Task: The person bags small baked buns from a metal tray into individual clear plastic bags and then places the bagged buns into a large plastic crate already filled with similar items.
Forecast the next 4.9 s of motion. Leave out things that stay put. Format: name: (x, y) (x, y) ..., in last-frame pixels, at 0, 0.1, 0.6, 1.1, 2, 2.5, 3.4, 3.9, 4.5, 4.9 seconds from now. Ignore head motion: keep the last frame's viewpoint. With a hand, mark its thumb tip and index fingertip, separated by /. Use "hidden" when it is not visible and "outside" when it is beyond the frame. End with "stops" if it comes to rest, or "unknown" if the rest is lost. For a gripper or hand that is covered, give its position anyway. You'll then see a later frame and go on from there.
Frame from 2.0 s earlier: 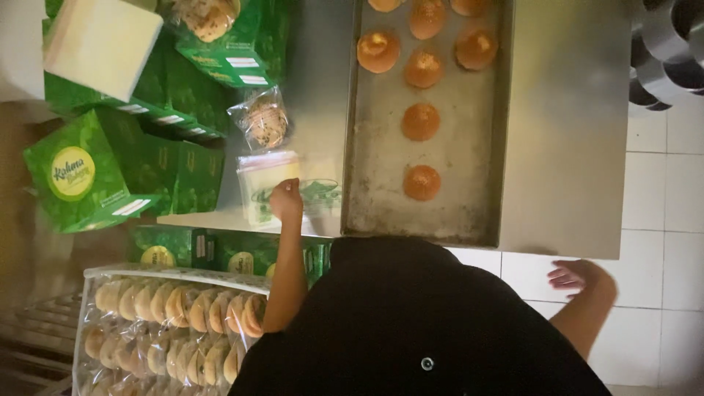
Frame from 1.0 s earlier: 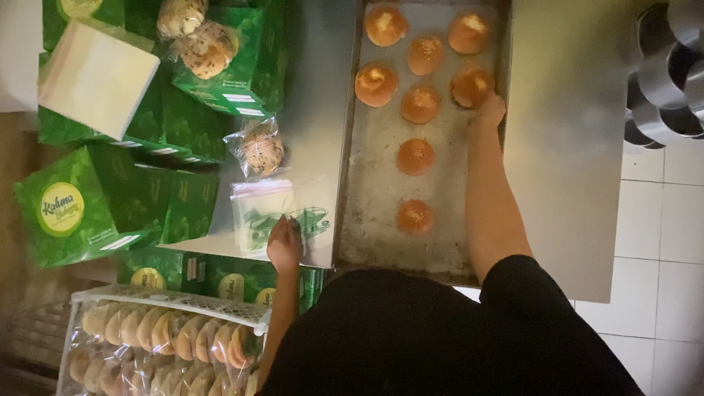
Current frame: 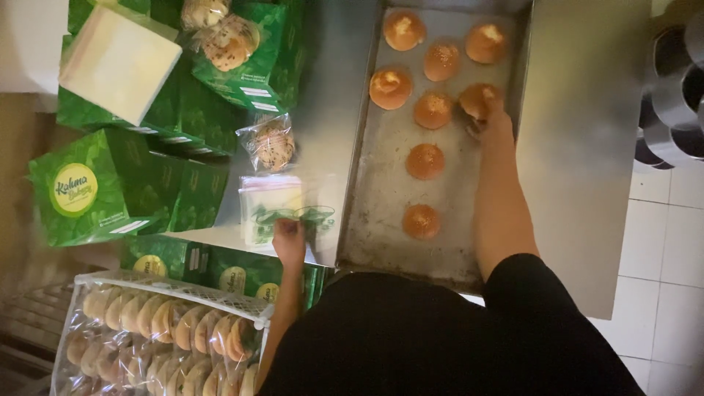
golden filled bun: (480, 101) (480, 106) (456, 142) (401, 265) (367, 267) (367, 253) (359, 271) (356, 278) (358, 287) (353, 264)
clear plastic bag with green print: (279, 213) (280, 212) (294, 213) (313, 215) (345, 214) (352, 219) (367, 238) (365, 241) (366, 249) (359, 230)
left hand: (300, 222)/(293, 221) (305, 221)/(285, 215) (300, 211)/(296, 209) (309, 220)/(304, 218) (334, 261)/(328, 254) (341, 254)/(340, 245) (344, 259)/(334, 233) (330, 263)/(337, 243) (337, 255)/(346, 240) (306, 248)/(322, 228)
right hand: (487, 95)/(492, 103) (483, 97)/(491, 105) (467, 146)/(464, 124) (405, 256)/(396, 227) (395, 248)/(372, 231) (395, 230)/(378, 226) (368, 274)/(373, 242) (368, 275)/(352, 257) (358, 283)/(344, 268) (387, 250)/(386, 240)

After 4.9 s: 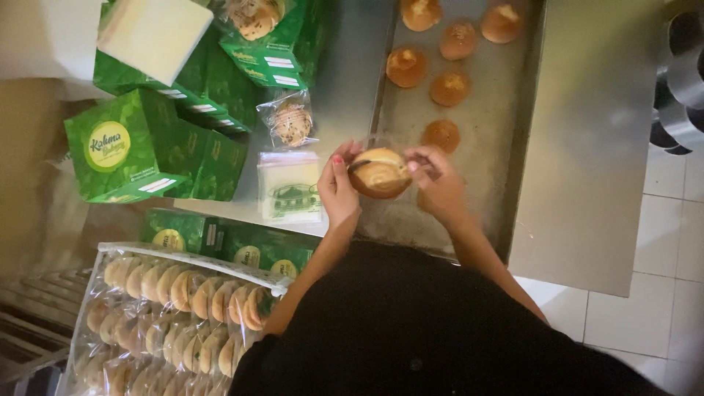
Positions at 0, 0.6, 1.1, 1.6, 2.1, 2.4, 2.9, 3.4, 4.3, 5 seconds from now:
golden filled bun: (380, 174) (396, 171) (387, 182) (395, 192) (399, 210) (401, 215) (399, 211) (399, 217) (405, 208) (387, 205)
clear plastic bag with green print: (380, 167) (396, 165) (390, 177) (396, 186) (400, 205) (402, 211) (399, 205) (399, 211) (405, 202) (392, 199)
thin adhesive backing strip: hidden hidden hidden hidden hidden hidden hidden hidden (420, 174) (514, 151)
left hand: (337, 157)/(351, 143) (361, 159)/(377, 147) (355, 164)/(363, 164) (366, 157)/(374, 154) (396, 177)/(394, 174) (402, 179)/(399, 181) (387, 179)/(389, 180) (392, 177)/(395, 175) (385, 175)/(388, 178) (345, 167)/(360, 166)
right hand: (411, 164)/(410, 155) (427, 155)/(429, 149) (434, 153)/(436, 150) (434, 173)/(439, 162) (404, 172)/(407, 164) (410, 171)/(415, 168) (464, 150)/(466, 143) (401, 176)/(408, 163) (429, 160)/(431, 161) (564, 149)/(569, 149)

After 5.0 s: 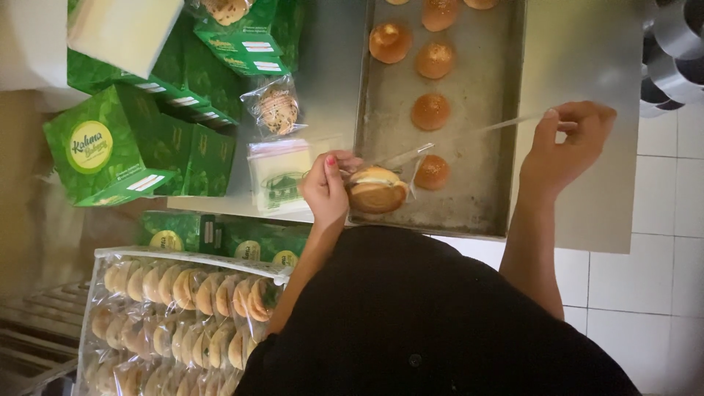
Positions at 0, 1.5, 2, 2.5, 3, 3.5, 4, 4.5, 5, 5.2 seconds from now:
golden filled bun: (377, 190) (349, 268) (342, 281) (341, 283) (342, 278) (324, 326) (313, 347) (315, 334) (306, 297) (306, 296)
clear plastic bag with green print: (382, 184) (350, 260) (342, 271) (341, 271) (343, 272) (329, 323) (319, 343) (319, 330) (312, 300) (312, 298)
left hand: (332, 156)/(346, 153) (306, 236)/(322, 231) (301, 235)/(307, 224) (308, 246)/(312, 238) (301, 256)/(302, 249) (275, 311)/(274, 316) (267, 370)/(262, 379) (247, 351)/(258, 350) (255, 302)/(243, 293) (255, 292)/(254, 288)
right hand: (550, 118)/(555, 117) (387, 244)/(392, 242) (386, 248)/(388, 249) (381, 249)/(378, 245) (388, 249)/(387, 246) (391, 290)/(390, 295) (387, 304)/(390, 315) (386, 280)/(384, 279) (368, 280)/(373, 269) (368, 286)/(373, 273)

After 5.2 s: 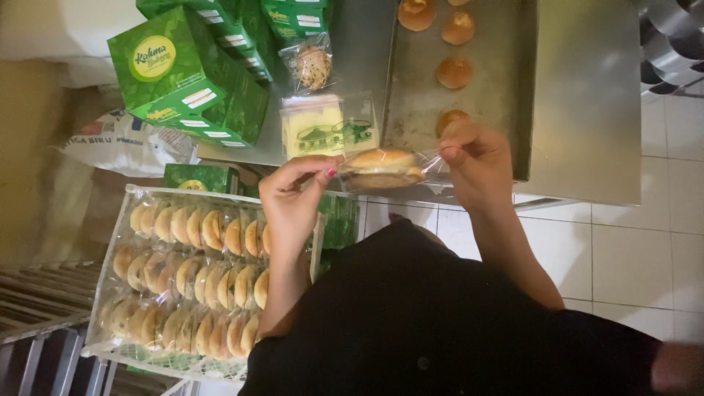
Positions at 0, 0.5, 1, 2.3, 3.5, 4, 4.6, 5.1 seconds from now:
golden filled bun: (382, 169) (385, 166) (381, 167) (337, 148) (254, 243) (285, 238) (298, 238) (293, 236)
clear plastic bag with green print: (387, 172) (390, 168) (384, 168) (337, 153) (253, 240) (285, 238) (298, 238) (293, 236)
left hand: (330, 169)/(332, 162) (332, 167)/(333, 161) (324, 160)/(327, 148) (328, 167)/(321, 147) (256, 253)/(241, 234) (294, 251)/(277, 237) (304, 250)/(291, 234) (304, 244)/(284, 228)
right hand: (446, 153)/(449, 147) (448, 151)/(450, 149) (435, 151)/(437, 152) (367, 205)/(360, 197) (368, 186)/(360, 176) (370, 190)/(360, 182) (374, 185)/(366, 177) (387, 181)/(377, 174)

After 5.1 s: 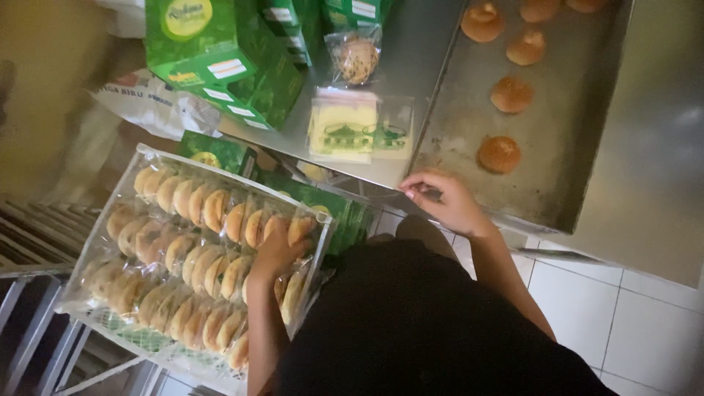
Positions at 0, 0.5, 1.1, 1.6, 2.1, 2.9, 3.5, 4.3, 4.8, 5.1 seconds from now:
golden filled bun: (299, 230) (284, 228) (291, 235) (301, 227) (305, 231) (307, 240) stops
clear plastic bag with green print: (299, 230) (284, 228) (291, 235) (301, 227) (305, 231) (307, 240) stops
left hand: (309, 241)/(291, 220) (295, 237)/(274, 226) (297, 238)/(277, 229) (318, 236)/(282, 219) (310, 235)/(294, 237) (291, 218)/(276, 211) (286, 220)/(279, 219) (254, 207)/(232, 206) (254, 213)/(237, 216) (256, 226)/(237, 218)
right hand: (410, 196)/(401, 187) (414, 197)/(406, 185) (419, 199)/(411, 189) (419, 199)/(410, 188) (435, 196)/(429, 188) (440, 201)/(434, 191) (434, 201)/(432, 195) (451, 195)/(457, 188) (452, 206)/(453, 202) (452, 209)/(454, 204)

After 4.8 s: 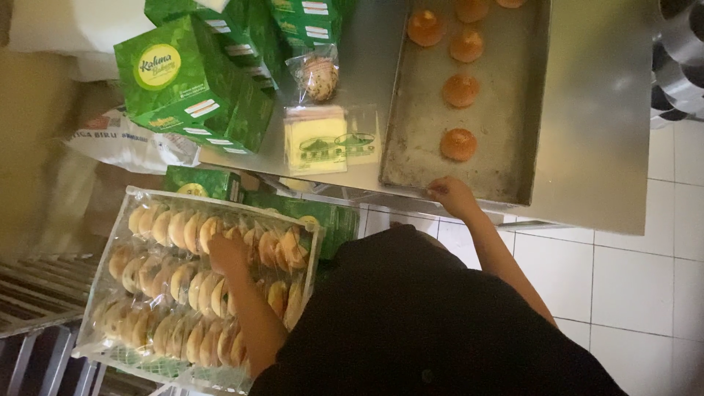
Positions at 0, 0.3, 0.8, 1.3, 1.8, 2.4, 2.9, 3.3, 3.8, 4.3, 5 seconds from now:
golden filled bun: (292, 249) (292, 249) (292, 249) (292, 249) (292, 249) (292, 249) (277, 252) (276, 251) (259, 227) (289, 257) (300, 251)
clear plastic bag with green print: (292, 249) (292, 249) (292, 249) (292, 249) (292, 249) (292, 249) (277, 252) (276, 251) (261, 229) (289, 257) (300, 251)
left hand: (237, 230)/(220, 235) (240, 242)/(221, 237) (243, 240)/(225, 236) (182, 251)/(157, 258) (189, 277)/(163, 282) (217, 356)/(191, 373) (253, 371)/(238, 381) (250, 321)/(246, 322) (281, 262)/(258, 256) (272, 257)/(267, 252) (228, 293)/(219, 294)
right hand: (428, 192)/(429, 187) (429, 195)/(431, 190) (432, 195)/(433, 191) (431, 192)/(430, 186) (420, 182)/(422, 177) (284, 229)/(265, 220) (293, 238)/(274, 240) (292, 238)/(276, 241) (279, 226)/(260, 215) (307, 251)/(291, 248) (306, 250)/(299, 253)

